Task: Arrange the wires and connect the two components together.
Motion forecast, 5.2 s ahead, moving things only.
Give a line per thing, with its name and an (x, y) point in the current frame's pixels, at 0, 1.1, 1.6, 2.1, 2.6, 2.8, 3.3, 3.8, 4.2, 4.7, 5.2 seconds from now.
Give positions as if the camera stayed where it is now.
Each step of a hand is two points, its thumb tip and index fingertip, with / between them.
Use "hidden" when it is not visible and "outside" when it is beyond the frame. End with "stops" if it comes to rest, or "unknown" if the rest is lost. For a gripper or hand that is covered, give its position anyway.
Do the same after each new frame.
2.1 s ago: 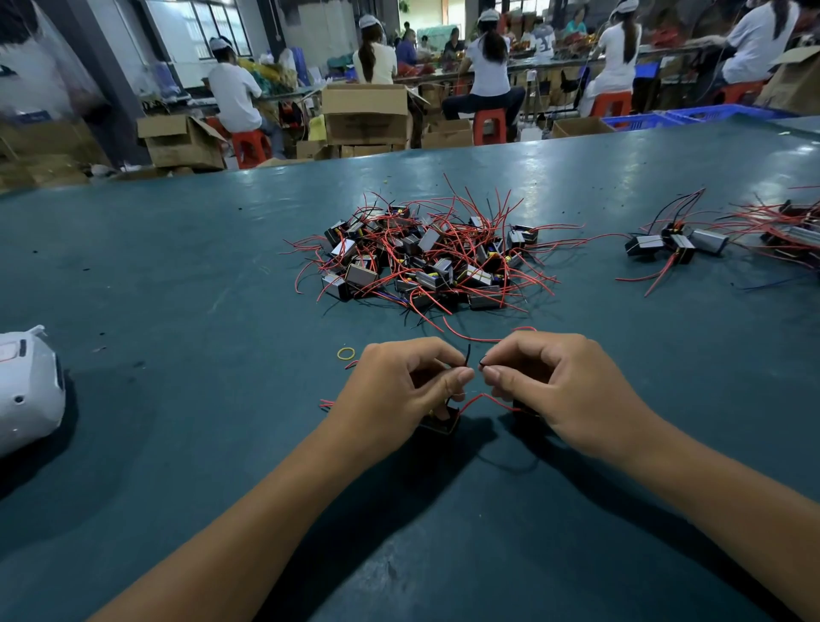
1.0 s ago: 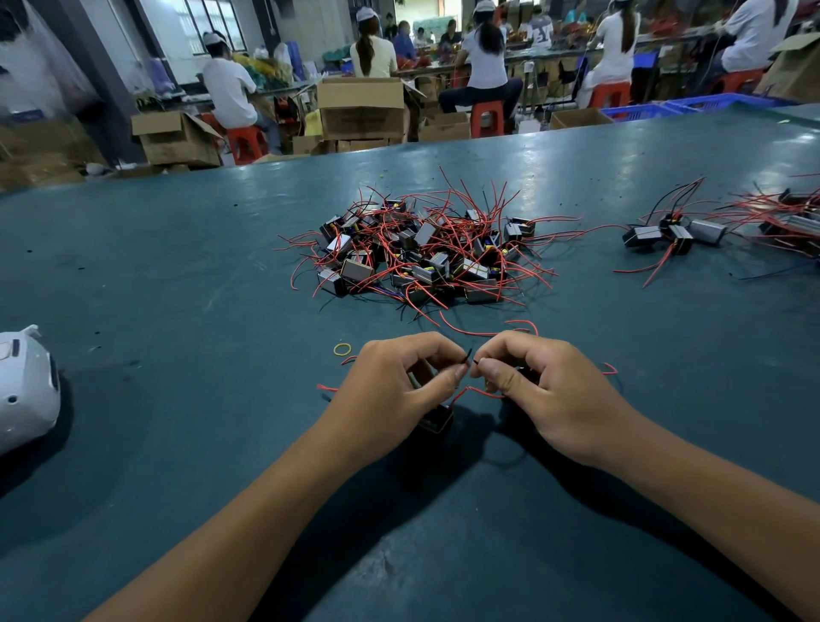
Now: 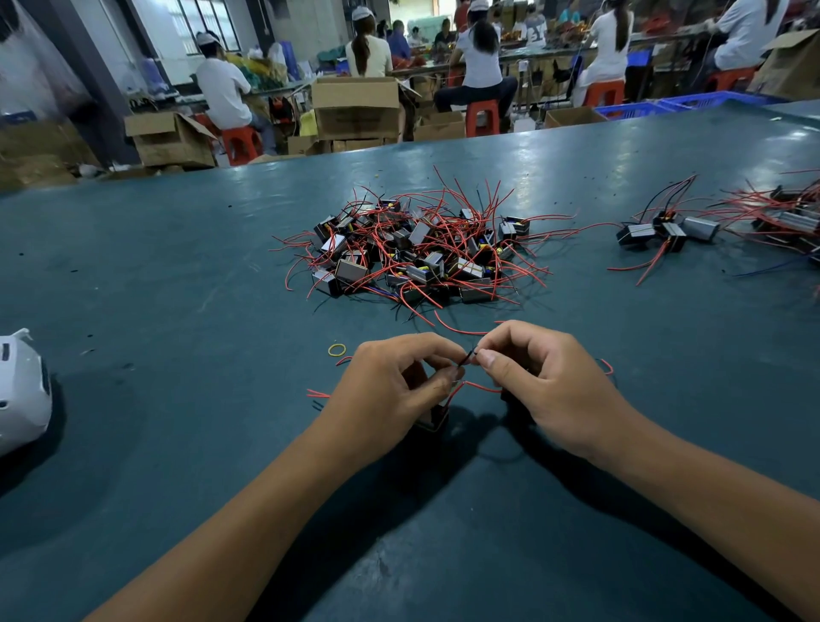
left hand: (455, 371)/(467, 365) (460, 372)/(469, 365) (458, 355)/(460, 352) (464, 358)/(457, 363) (470, 369)/(466, 372) (470, 369)/(466, 371) (466, 374)/(461, 377) (449, 359)/(449, 364) (454, 365)/(456, 367) (457, 366)/(457, 370) (462, 367)/(467, 374)
right hand: (475, 353)/(478, 366) (474, 357)/(474, 359) (481, 348)/(479, 356) (469, 361)/(475, 375) (476, 351)/(475, 356) (474, 357)/(479, 363) (478, 357)/(486, 371) (482, 355)/(482, 350) (477, 356)/(474, 358) stops

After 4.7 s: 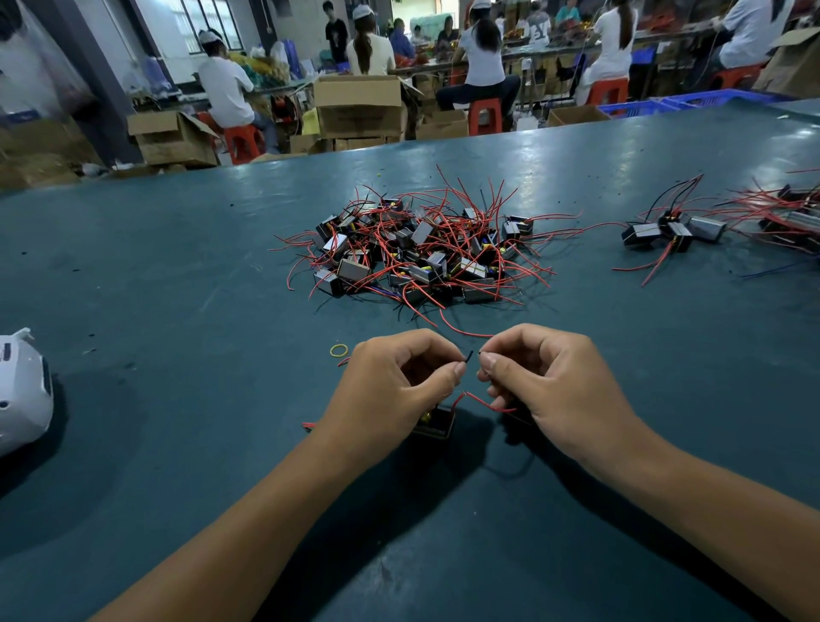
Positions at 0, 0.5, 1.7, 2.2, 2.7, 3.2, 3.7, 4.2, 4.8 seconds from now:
black and silver module with red and black wires: (520, 408) (518, 405) (520, 380) (505, 391) (520, 386) (518, 387) (513, 394) (521, 388) (523, 388)
left hand: (460, 368)/(460, 372) (465, 369)/(470, 377) (470, 351)/(454, 360) (449, 375)/(441, 401) (455, 370)/(458, 363) (459, 362)/(452, 374) (458, 372)/(454, 402) (450, 378)/(463, 365) (444, 352)/(450, 359)
right hand: (482, 358)/(481, 362) (478, 356)/(477, 360) (475, 371)/(474, 376) (467, 382)/(470, 387) stops

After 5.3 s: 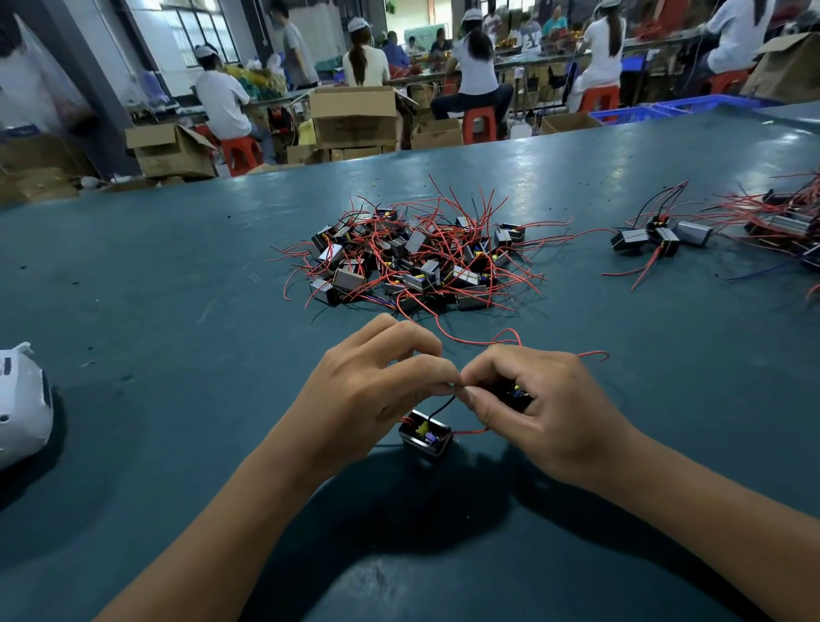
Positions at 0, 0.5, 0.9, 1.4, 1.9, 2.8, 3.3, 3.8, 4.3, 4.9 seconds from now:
black and silver module with red and black wires: (425, 433) (427, 434) (427, 434) (427, 434) (433, 437) (426, 424) (419, 421) (420, 411) (412, 424) (436, 396)
black and silver module with red and black wires: (515, 394) (516, 394) (512, 398) (509, 400) (509, 396) (519, 374) (522, 404) (529, 391) (528, 404) (500, 380)
left hand: (441, 369)/(446, 370) (441, 370)/(444, 372) (451, 374)/(444, 374) (457, 381)/(447, 402) (455, 373)/(451, 389) (454, 377)/(443, 389) (442, 382)/(432, 378) (464, 402)/(457, 401) (427, 443)/(428, 384) (450, 390)/(436, 385)
right hand: (465, 388)/(463, 392) (464, 388)/(464, 391) (464, 394)/(461, 396) (465, 394)/(465, 396) (466, 389)/(469, 393) (472, 369)/(476, 375) (497, 353)/(491, 350) (474, 397)/(476, 394) (527, 418)/(490, 379) (489, 380)/(501, 371)

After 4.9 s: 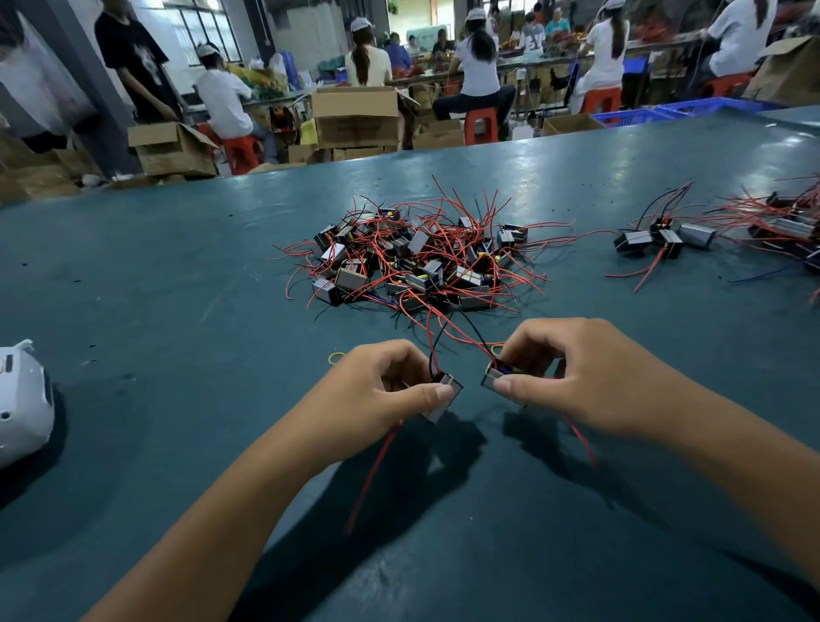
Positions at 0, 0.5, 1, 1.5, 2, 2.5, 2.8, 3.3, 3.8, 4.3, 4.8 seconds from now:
black and silver module with red and black wires: (439, 396) (432, 405) (434, 415) (431, 417) (439, 424) (442, 423) (443, 421) (447, 420) (460, 385) (464, 387) (569, 264)
black and silver module with red and black wires: (504, 381) (513, 405) (512, 406) (512, 402) (508, 405) (508, 406) (511, 411) (508, 408) (494, 380) (493, 381) (603, 278)
left hand: (453, 390)/(439, 386) (464, 407)/(434, 399) (422, 414)/(434, 381) (431, 438)/(449, 379) (449, 445)/(452, 403) (455, 452)/(455, 399) (449, 446)/(450, 401) (454, 446)/(454, 402) (475, 409)/(461, 368) (482, 419)/(475, 354) (466, 397)/(464, 365)
right hand: (492, 380)/(505, 372) (493, 405)/(518, 392) (490, 404)/(525, 394) (479, 394)/(506, 386) (478, 397)/(505, 388) (480, 405)/(505, 391) (498, 422)/(504, 389) (495, 409)/(508, 396) (480, 380)/(499, 382) (464, 387)/(485, 388) (570, 263)/(582, 278)

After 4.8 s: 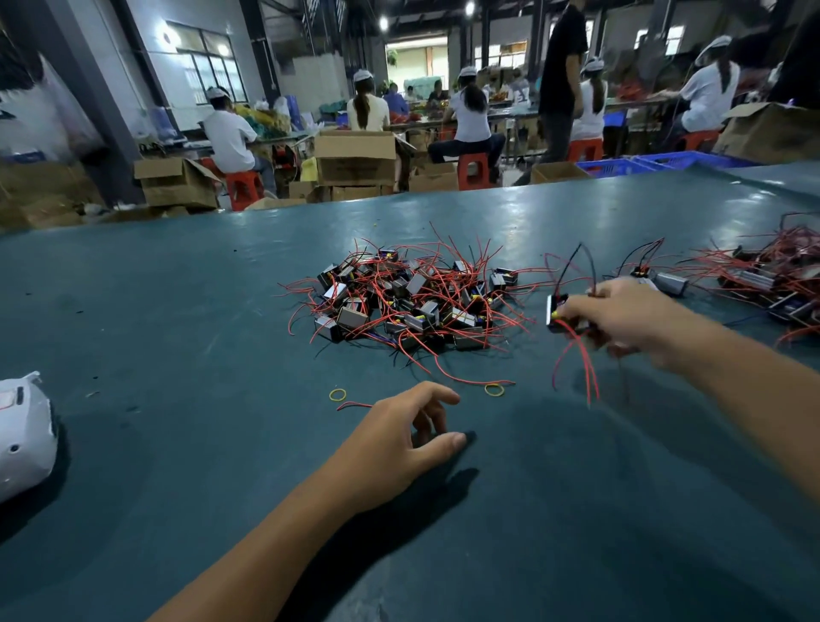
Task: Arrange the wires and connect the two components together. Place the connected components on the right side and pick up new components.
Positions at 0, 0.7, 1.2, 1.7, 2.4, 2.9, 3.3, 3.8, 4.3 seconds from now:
black and silver module with red and black wires: (559, 312) (612, 267) stops
black and silver module with red and black wires: (589, 326) (613, 287) stops
black module with yellow part and wires: hidden hidden (431, 330) (435, 376) (417, 395) (430, 401) (424, 407) (423, 455) (427, 457)
left hand: (465, 436)/(462, 404) (456, 436)/(454, 416) (451, 434)/(452, 422) (429, 382)/(435, 377) (417, 381)/(429, 400) (432, 394)/(446, 405) (425, 406)/(439, 418) (432, 447)/(450, 446) (406, 415)/(417, 419)
right hand: (559, 309)/(571, 323) (489, 293)/(488, 302) (410, 318)/(413, 313) (444, 416)/(428, 359) (461, 411)/(451, 376) (463, 411)/(456, 383) (463, 410)/(456, 382) (488, 391)/(474, 358) (485, 390)/(472, 378)

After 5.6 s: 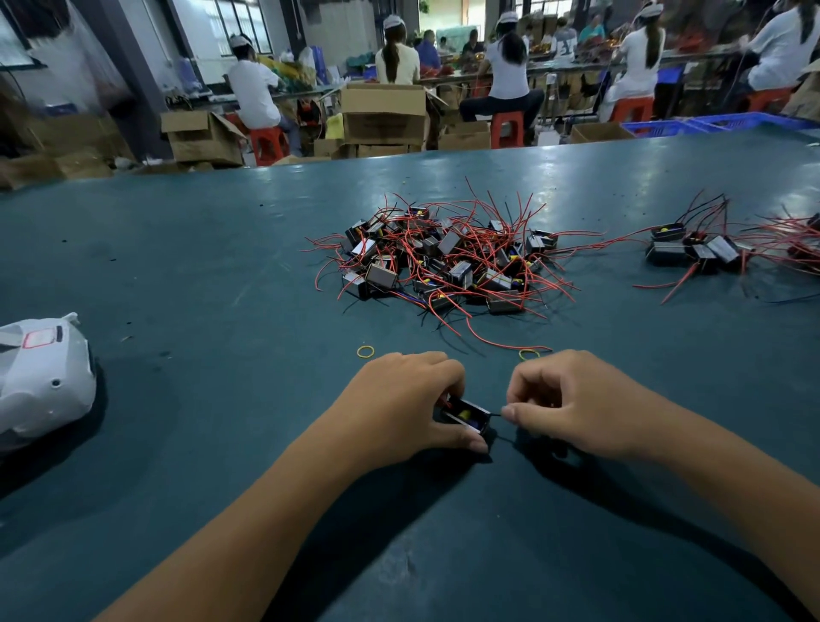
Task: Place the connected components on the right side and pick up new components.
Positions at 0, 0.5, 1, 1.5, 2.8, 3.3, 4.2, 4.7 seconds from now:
black module with yellow part and wires: (466, 414) (432, 378) (422, 370) (400, 338) (381, 304) stops
grey-sided black module with red wires: (381, 276) (381, 276) (381, 276) (381, 276) (390, 263) (422, 332) (426, 331) (421, 335)
left hand: (488, 444)/(455, 395) (446, 395)/(425, 364) (429, 381)/(413, 356) (405, 346)/(388, 332) (401, 244)/(384, 249) (402, 338)/(392, 285) (421, 329)/(420, 320) (424, 341)/(427, 321)
right hand: (500, 411)/(519, 415) (506, 376)/(524, 392) (508, 385)/(516, 394) (505, 387)/(508, 395) (500, 395)/(504, 402) stops

